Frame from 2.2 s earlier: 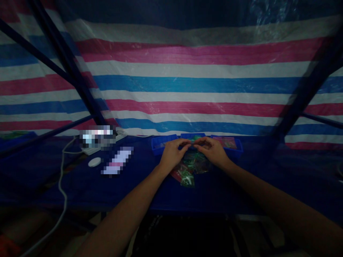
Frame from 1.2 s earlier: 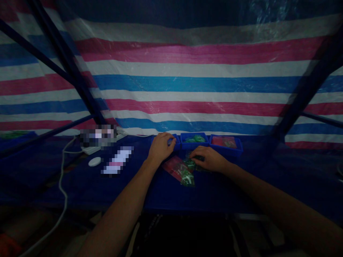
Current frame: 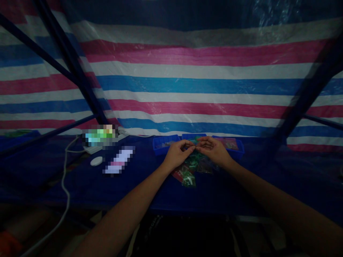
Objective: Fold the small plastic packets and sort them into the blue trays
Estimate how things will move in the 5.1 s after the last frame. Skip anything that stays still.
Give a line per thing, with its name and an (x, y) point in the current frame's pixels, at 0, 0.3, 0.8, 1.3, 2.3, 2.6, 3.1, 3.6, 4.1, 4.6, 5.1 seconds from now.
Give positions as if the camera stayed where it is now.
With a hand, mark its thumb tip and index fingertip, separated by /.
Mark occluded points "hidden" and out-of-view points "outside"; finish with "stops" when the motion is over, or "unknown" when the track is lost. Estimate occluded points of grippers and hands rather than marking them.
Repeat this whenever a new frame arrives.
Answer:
left hand: (195, 147)/(195, 146) (195, 148)/(196, 147) (196, 151)/(197, 149) (192, 151)/(194, 151) (196, 149)/(195, 149) (197, 150)/(196, 149) (191, 141)/(196, 147) (194, 147)/(191, 143) (196, 151)/(195, 140) (194, 147)/(191, 141) (197, 147)/(201, 146)

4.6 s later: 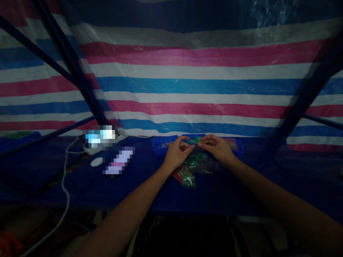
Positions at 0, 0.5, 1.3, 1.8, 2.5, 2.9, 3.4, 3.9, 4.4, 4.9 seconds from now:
clear packet of small brownish parts: (196, 146) (197, 146) (193, 146) (180, 142) hidden hidden hidden hidden hidden hidden
clear packet of small dark parts: hidden hidden hidden hidden hidden (195, 157) (194, 157) (195, 148) stops
left hand: (194, 147)/(192, 141) (198, 147)/(201, 147) (193, 147)/(192, 146) (179, 142)/(182, 140) (179, 141)/(180, 140) (193, 150)/(196, 150) (193, 150)/(196, 151) (195, 150)/(198, 150) (193, 150)/(193, 147) (193, 151)/(196, 144)
right hand: (201, 146)/(203, 141) (200, 149)/(199, 147) (199, 148)/(195, 146) (199, 150)/(196, 150) (196, 163)/(190, 161) (197, 162)/(191, 158) (197, 159)/(192, 157) (198, 150)/(197, 146) (197, 151)/(197, 146) (196, 153)/(196, 146)

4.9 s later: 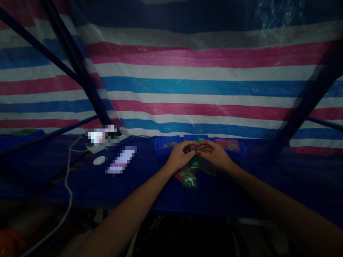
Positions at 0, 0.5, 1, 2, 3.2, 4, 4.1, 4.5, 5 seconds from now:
right hand: (198, 154)/(198, 147) (200, 153)/(199, 144) (200, 152)/(199, 144) (200, 151)/(200, 145) (200, 149)/(201, 144) (199, 149)/(200, 145) (199, 150)/(199, 145) (201, 147)/(202, 142) (202, 145)/(203, 141)

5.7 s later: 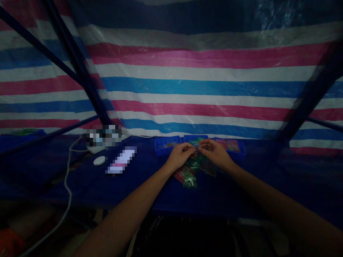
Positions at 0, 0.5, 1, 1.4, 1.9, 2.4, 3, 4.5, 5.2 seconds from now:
clear packet of small dark parts: (197, 148) (197, 148) (198, 148) (198, 149) (198, 148) (175, 143) hidden (170, 145) (170, 145)
light green shiny packet: (189, 179) (189, 179) (189, 179) (189, 179) (189, 179) (189, 179) (188, 173) (195, 147) (196, 144)
left hand: (196, 150)/(196, 151) (197, 151)/(196, 151) (196, 151)/(196, 151) (198, 150)/(198, 151) (197, 151)/(197, 150) (177, 141)/(179, 138) (179, 142)/(181, 138) (198, 153)/(194, 144) (195, 149)/(197, 146)
right hand: (200, 149)/(200, 145) (201, 149)/(202, 144) (201, 148)/(202, 144) (202, 149)/(203, 143) (201, 150)/(202, 144) (197, 159)/(195, 154) (189, 174)/(184, 167) (200, 152)/(200, 146) (201, 147)/(200, 142)

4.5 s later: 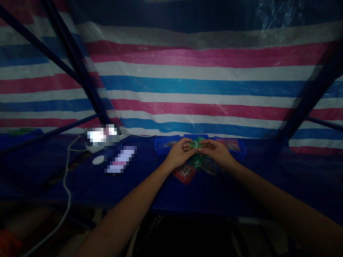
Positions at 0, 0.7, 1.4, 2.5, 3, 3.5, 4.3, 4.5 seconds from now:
left hand: (198, 152)/(194, 144) (196, 148)/(197, 145) (197, 149)/(196, 152) (197, 149)/(197, 150) (199, 152)/(197, 146) (198, 150)/(195, 146) (204, 168)/(205, 161) (202, 164)/(203, 160)
right hand: (200, 151)/(200, 145) (202, 146)/(201, 142) (201, 150)/(200, 148) (201, 148)/(201, 139) (201, 149)/(202, 143) (200, 151)/(200, 145) (205, 143)/(199, 140) (199, 150)/(193, 144)

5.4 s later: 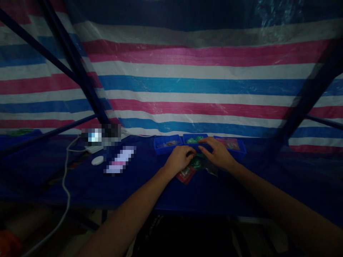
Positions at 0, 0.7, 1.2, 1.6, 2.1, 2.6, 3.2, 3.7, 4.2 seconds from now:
green shiny packet: (196, 156) (199, 143) (197, 144) (198, 143) (198, 145) (197, 144) (198, 144) (197, 145) (198, 142)
left hand: (193, 155)/(198, 155) (195, 147)/(193, 141) (195, 146)/(195, 144) (195, 146)/(196, 143) (196, 144)/(197, 148) (196, 147)/(193, 144) (198, 150)/(195, 143) (197, 152)/(195, 144) (195, 146)/(196, 141)
right hand: (201, 148)/(199, 143) (199, 150)/(200, 142) (200, 152)/(198, 148) (201, 148)/(203, 143) (204, 148)/(201, 146) (204, 143)/(206, 140) (201, 149)/(202, 143) (200, 152)/(200, 146) (204, 146)/(203, 143)

